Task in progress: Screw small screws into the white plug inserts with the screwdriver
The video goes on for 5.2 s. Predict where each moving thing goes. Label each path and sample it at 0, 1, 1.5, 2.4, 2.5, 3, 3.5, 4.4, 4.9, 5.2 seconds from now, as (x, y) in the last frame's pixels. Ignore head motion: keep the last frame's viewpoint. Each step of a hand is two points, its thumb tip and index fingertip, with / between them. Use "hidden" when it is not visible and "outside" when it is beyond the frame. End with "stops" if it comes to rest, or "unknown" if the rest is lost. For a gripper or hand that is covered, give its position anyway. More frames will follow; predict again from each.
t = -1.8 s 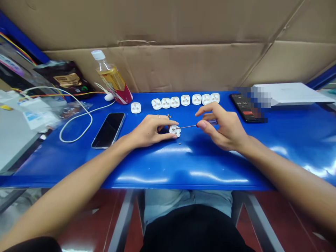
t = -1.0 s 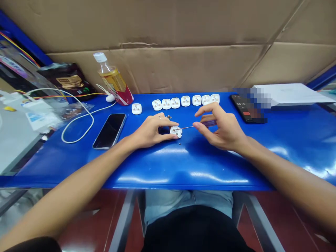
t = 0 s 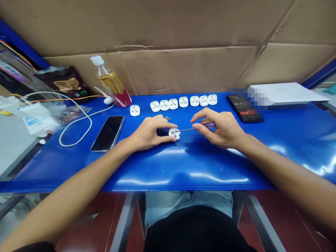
screwdriver with red and purple handle: (195, 128) (193, 127) (198, 131) (198, 122) (198, 122) (197, 123) (197, 130) (199, 128) (198, 130) (196, 132)
small metal screw: (178, 145) (178, 145) (178, 145) (174, 125) (173, 125) (173, 125) (176, 137) (176, 132) stops
left hand: (176, 140)/(178, 128) (177, 139)/(177, 129) (171, 139)/(175, 128) (174, 135)/(175, 128) (173, 134)/(176, 128) (174, 130)/(175, 130) (172, 127)/(174, 122) (174, 140)/(178, 130) (175, 138)/(176, 134) (176, 137)/(176, 135)
right hand: (194, 127)/(193, 122) (190, 128)/(197, 129) (197, 129)/(203, 130) (200, 122)/(201, 123) (201, 121)/(201, 122) (199, 122)/(200, 124) (200, 129)/(203, 132) (201, 128)/(202, 130) (201, 130)/(200, 132) (200, 133)/(199, 135)

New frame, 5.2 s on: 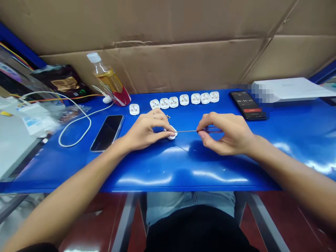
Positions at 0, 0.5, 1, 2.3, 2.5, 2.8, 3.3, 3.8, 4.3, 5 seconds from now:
screwdriver with red and purple handle: (198, 131) (196, 130) (196, 130) (196, 130) (196, 130) (196, 131) (196, 129) (196, 127) (195, 123) (195, 123)
left hand: (176, 136)/(177, 135) (176, 134)/(177, 131) (175, 140)/(174, 125) (175, 141)/(174, 128) (175, 141)/(174, 128) (176, 141)/(174, 129) (176, 142)/(174, 128) (176, 142)/(174, 129) (176, 138)/(173, 126) (176, 137)/(177, 124)
right hand: (202, 132)/(200, 135) (194, 133)/(193, 132) (196, 132)/(195, 132) (196, 133)/(195, 133) (196, 132)/(195, 133) (195, 133)/(194, 129) (197, 131)/(193, 124) (196, 127)/(195, 120) (194, 126)/(193, 115) (195, 125)/(193, 116)

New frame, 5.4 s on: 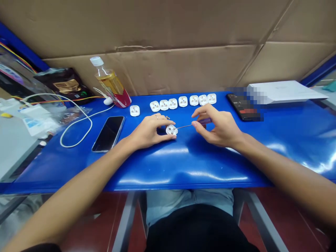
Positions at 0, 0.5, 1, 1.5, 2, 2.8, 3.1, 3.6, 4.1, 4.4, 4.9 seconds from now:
right hand: (194, 124)/(194, 118) (195, 127)/(192, 117) (194, 126)/(192, 119) (193, 128)/(191, 123) (192, 124)/(194, 121) (193, 127)/(192, 120) (194, 126)/(192, 118) (196, 129)/(192, 121) (194, 130)/(191, 121) (193, 129)/(191, 119) (192, 127)/(194, 127)

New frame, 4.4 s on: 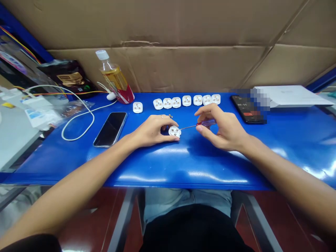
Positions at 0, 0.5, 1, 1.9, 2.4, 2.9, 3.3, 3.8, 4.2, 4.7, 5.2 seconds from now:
screwdriver with red and purple handle: (198, 125) (197, 127) (197, 126) (201, 119) (200, 119) (199, 119) (197, 120) (196, 123) (192, 120) (187, 119) (193, 114)
white plug insert: (175, 132) (175, 132) (175, 133) (153, 120) (152, 115) (151, 110) (148, 107) stops
white plug insert: (158, 104) (158, 104) (158, 104) (158, 104) (158, 104) (158, 104) (158, 104) (158, 104) (157, 104) (158, 114) (177, 131)
left hand: (180, 141)/(179, 128) (181, 142)/(178, 130) (181, 142)/(178, 130) (157, 125)/(155, 114) (156, 118)/(155, 108) (155, 115)/(154, 104) (151, 113)/(150, 100) (155, 110)/(153, 92) (161, 109)/(162, 101) (161, 118)/(162, 111) (179, 137)/(179, 127)
right hand: (197, 128)/(195, 118) (196, 127)/(198, 126) (194, 126)/(200, 129) (200, 121)/(202, 119) (198, 122)/(200, 121) (198, 123)/(199, 120) (197, 124)/(195, 119) (195, 126)/(193, 120) (193, 125)/(191, 120) (188, 122)/(187, 120) (193, 117)/(193, 115)

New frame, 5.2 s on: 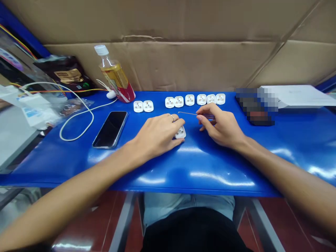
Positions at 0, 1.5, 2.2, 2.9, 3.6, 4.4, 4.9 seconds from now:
screwdriver with red and purple handle: (197, 115) (203, 122) (205, 129) (205, 133) (205, 132) stops
left hand: (182, 138)/(182, 128) (178, 122)/(177, 120) (182, 142)/(189, 121) (183, 143)/(182, 129) (184, 143)/(181, 128) (186, 143)/(183, 129) (188, 144)/(183, 130)
right hand: (198, 118)/(197, 115) (203, 126)/(202, 124) (205, 131)/(204, 132) (205, 136)/(205, 138) (204, 135)/(204, 137) (206, 134)/(202, 125) (206, 128)/(204, 122)

